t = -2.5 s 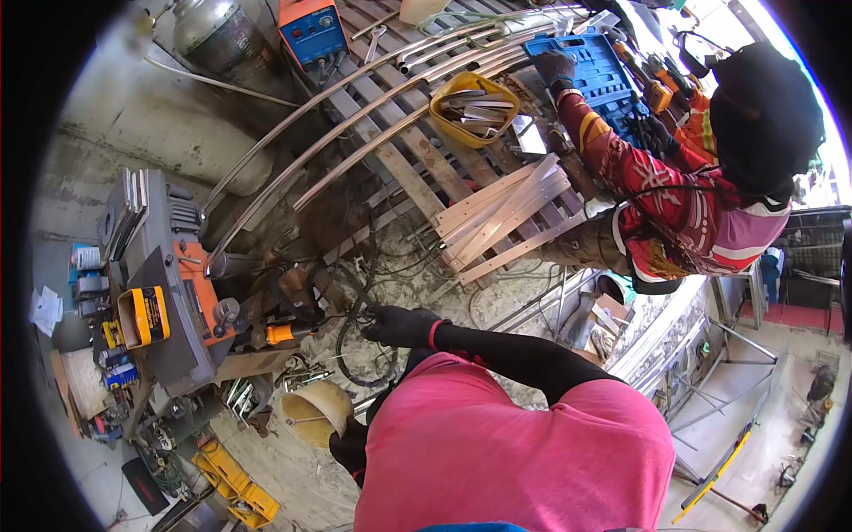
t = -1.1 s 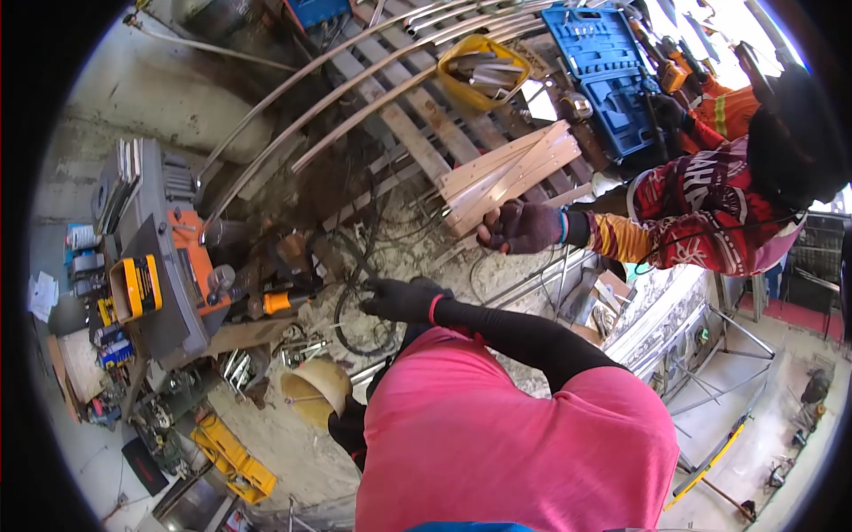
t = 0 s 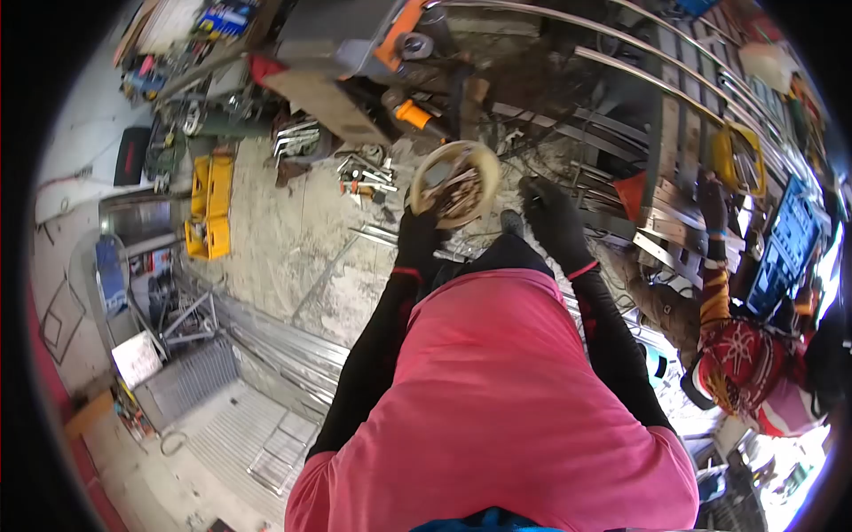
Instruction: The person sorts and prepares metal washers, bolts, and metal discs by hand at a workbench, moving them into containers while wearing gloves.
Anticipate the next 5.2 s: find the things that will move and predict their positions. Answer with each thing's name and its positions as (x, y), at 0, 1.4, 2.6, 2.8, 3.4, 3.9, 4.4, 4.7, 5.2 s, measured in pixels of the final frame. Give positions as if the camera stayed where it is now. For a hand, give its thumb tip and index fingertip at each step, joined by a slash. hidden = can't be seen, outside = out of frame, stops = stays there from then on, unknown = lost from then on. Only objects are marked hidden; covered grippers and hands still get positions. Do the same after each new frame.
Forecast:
beige round plastic tub of hardware: (455, 185) (523, 210) (479, 186) (465, 183) (423, 205) (339, 278) (301, 357) (292, 366) (220, 313)
left hand: (433, 211)/(435, 203) (504, 226)/(505, 221) (466, 209)/(465, 198) (450, 204)/(452, 203) (412, 229)/(418, 233) (315, 310)/(323, 305) (295, 371)/(298, 367) (282, 368)/(287, 370) (211, 318)/(214, 317)
right hand: (528, 202)/(522, 195) (505, 228)/(502, 220) (738, 241)/(745, 242) (730, 243)/(736, 243) (665, 198)/(670, 193) (494, 280)/(494, 271) (349, 212)/(356, 214) (286, 219)/(291, 218) (185, 263)/(188, 260)

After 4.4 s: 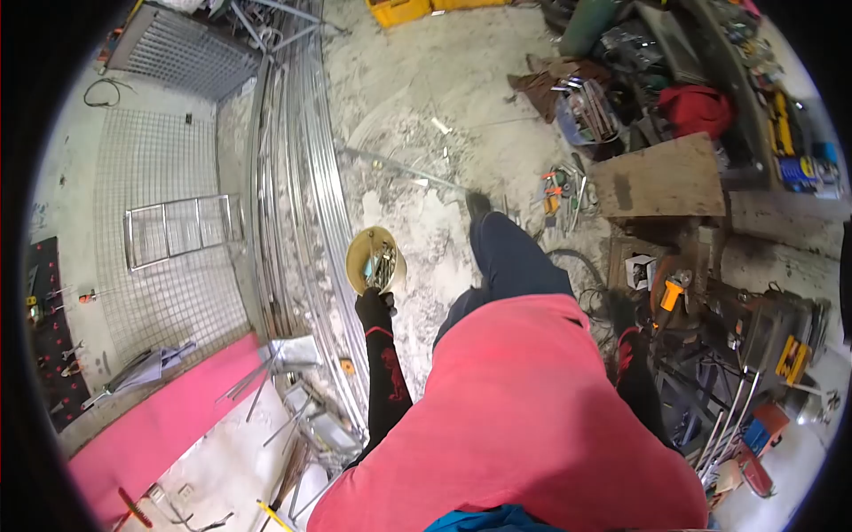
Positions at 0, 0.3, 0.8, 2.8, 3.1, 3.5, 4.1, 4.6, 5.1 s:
beige round plastic tub of hardware: (377, 262) (348, 237) (347, 58) outside stops
left hand: (375, 289)/(378, 283) (357, 260)/(359, 267) (343, 75)/(346, 79) unknown
right hand: (609, 291)/(606, 296) (569, 188)/(568, 192) (432, 4)/(432, 7) outside outside outside outside outside outside

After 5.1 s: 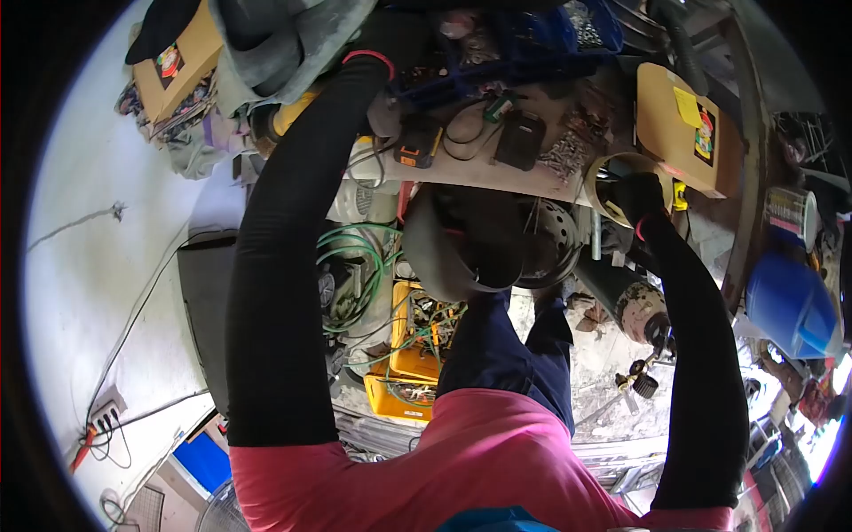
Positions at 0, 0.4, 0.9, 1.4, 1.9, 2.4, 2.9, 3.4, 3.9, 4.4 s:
small metal bolt: hidden hidden hidden hidden hidden hidden (689, 360) (683, 381) (681, 377) (672, 375)
left hand: (424, 43)/(414, 34) (419, 40)/(410, 38) (417, 38)/(413, 36) (494, 208)/(495, 193) (609, 305)/(618, 283) (674, 341)/(679, 319) (678, 364)/(682, 349) (673, 391)/(685, 376) (676, 394)/(686, 379) (668, 397)/(677, 381)
right hand: (616, 191)/(621, 192) (630, 196)/(629, 191) (670, 202)/(664, 185) (545, 269)/(541, 255) (624, 320)/(624, 305) (666, 353)/(674, 334) (685, 372)/(702, 352) (690, 384)/(695, 367) (684, 377)/(698, 354) (671, 372)/(679, 346)

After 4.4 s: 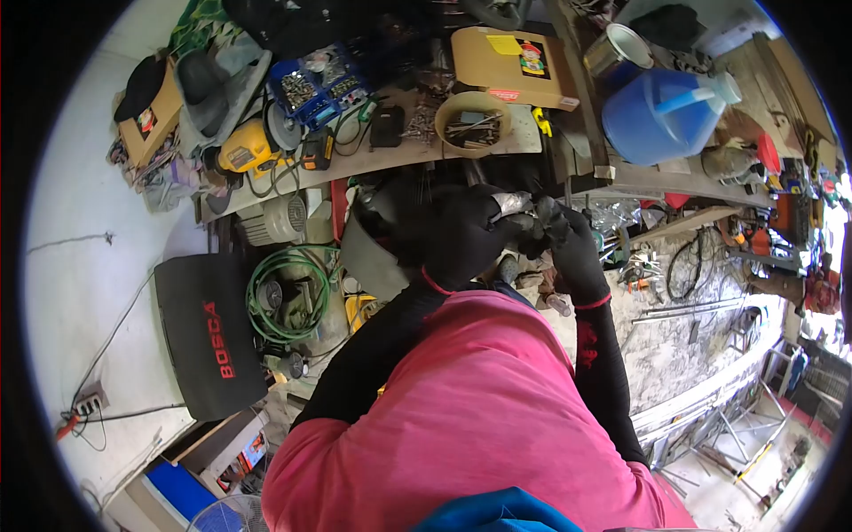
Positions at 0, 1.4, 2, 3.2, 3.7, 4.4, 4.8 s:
left hand: (523, 222)/(521, 202) (354, 215)/(362, 217) (351, 216)/(367, 219) (430, 175)/(402, 156) (436, 194)/(427, 179) (445, 188)/(435, 159) (442, 203)/(427, 168)
right hand: (542, 222)/(542, 199) (482, 126)/(480, 117) (474, 117)/(481, 101) (449, 188)/(436, 186) (449, 185)/(444, 189) (458, 179)/(439, 188) (455, 178)/(441, 184)

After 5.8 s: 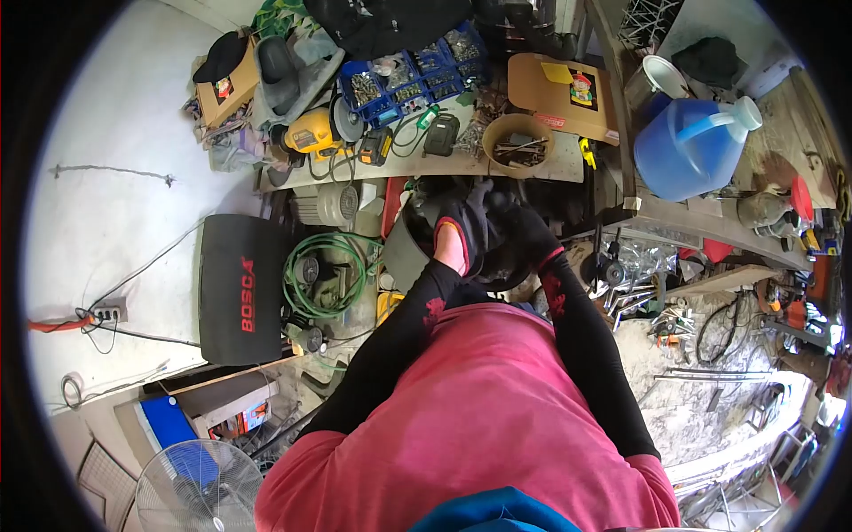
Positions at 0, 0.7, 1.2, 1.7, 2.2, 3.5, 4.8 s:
black work glove with red cuff: hidden (457, 241) (413, 192) (372, 128) (361, 137) stops
left hand: (497, 211)/(494, 184) (428, 265)/(449, 251) (424, 197)/(418, 190) (380, 144)/(371, 126) (444, 96)/(435, 82) (426, 115)/(422, 103) (410, 106)/(408, 99)
right hand: (497, 204)/(489, 199) (515, 193)/(506, 192) (474, 171)/(463, 172) (515, 160)/(505, 155) (507, 181)/(510, 173) (499, 174)/(496, 169) (509, 163)/(501, 164)

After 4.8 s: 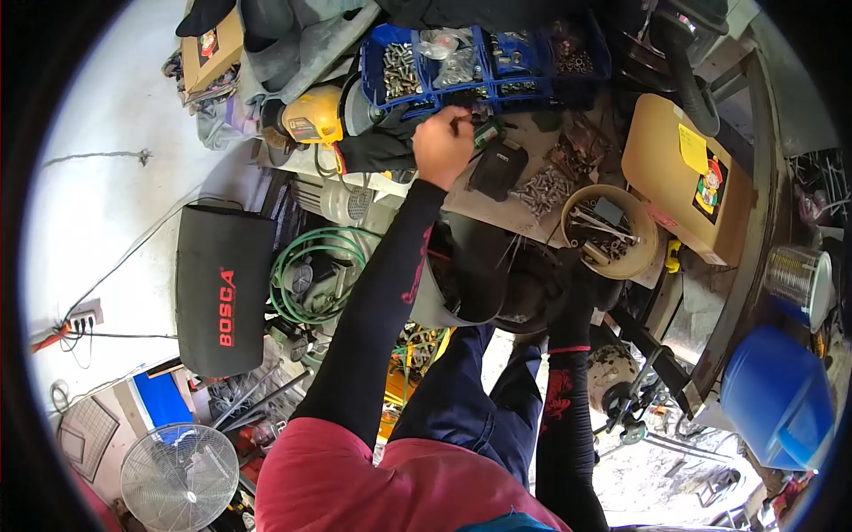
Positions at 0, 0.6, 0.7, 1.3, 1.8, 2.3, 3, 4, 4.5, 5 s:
small metal bolt: hidden hidden hidden hidden hidden hidden (470, 368) (469, 355) (511, 318) hidden
small silver washer: hidden hidden hidden hidden hidden (467, 92) (442, 371) (461, 337) (502, 325) hidden
left hand: (466, 124)/(466, 110) (447, 43)/(441, 39) (440, 41)/(437, 35) (446, 75)/(456, 72) (456, 73)/(464, 65) (448, 95)/(462, 91) (426, 371)/(432, 344) (446, 340)/(451, 320) (492, 332)/(490, 319) (509, 340)/(516, 327)
right hand: (583, 263)/(571, 256) (557, 258)/(545, 252) (542, 260)/(528, 253) (513, 249)/(497, 245) (529, 246)/(520, 232) (526, 256)/(536, 214) (490, 388)/(489, 321) (477, 389)/(470, 339) (517, 335)/(514, 311) (528, 346)/(522, 320)

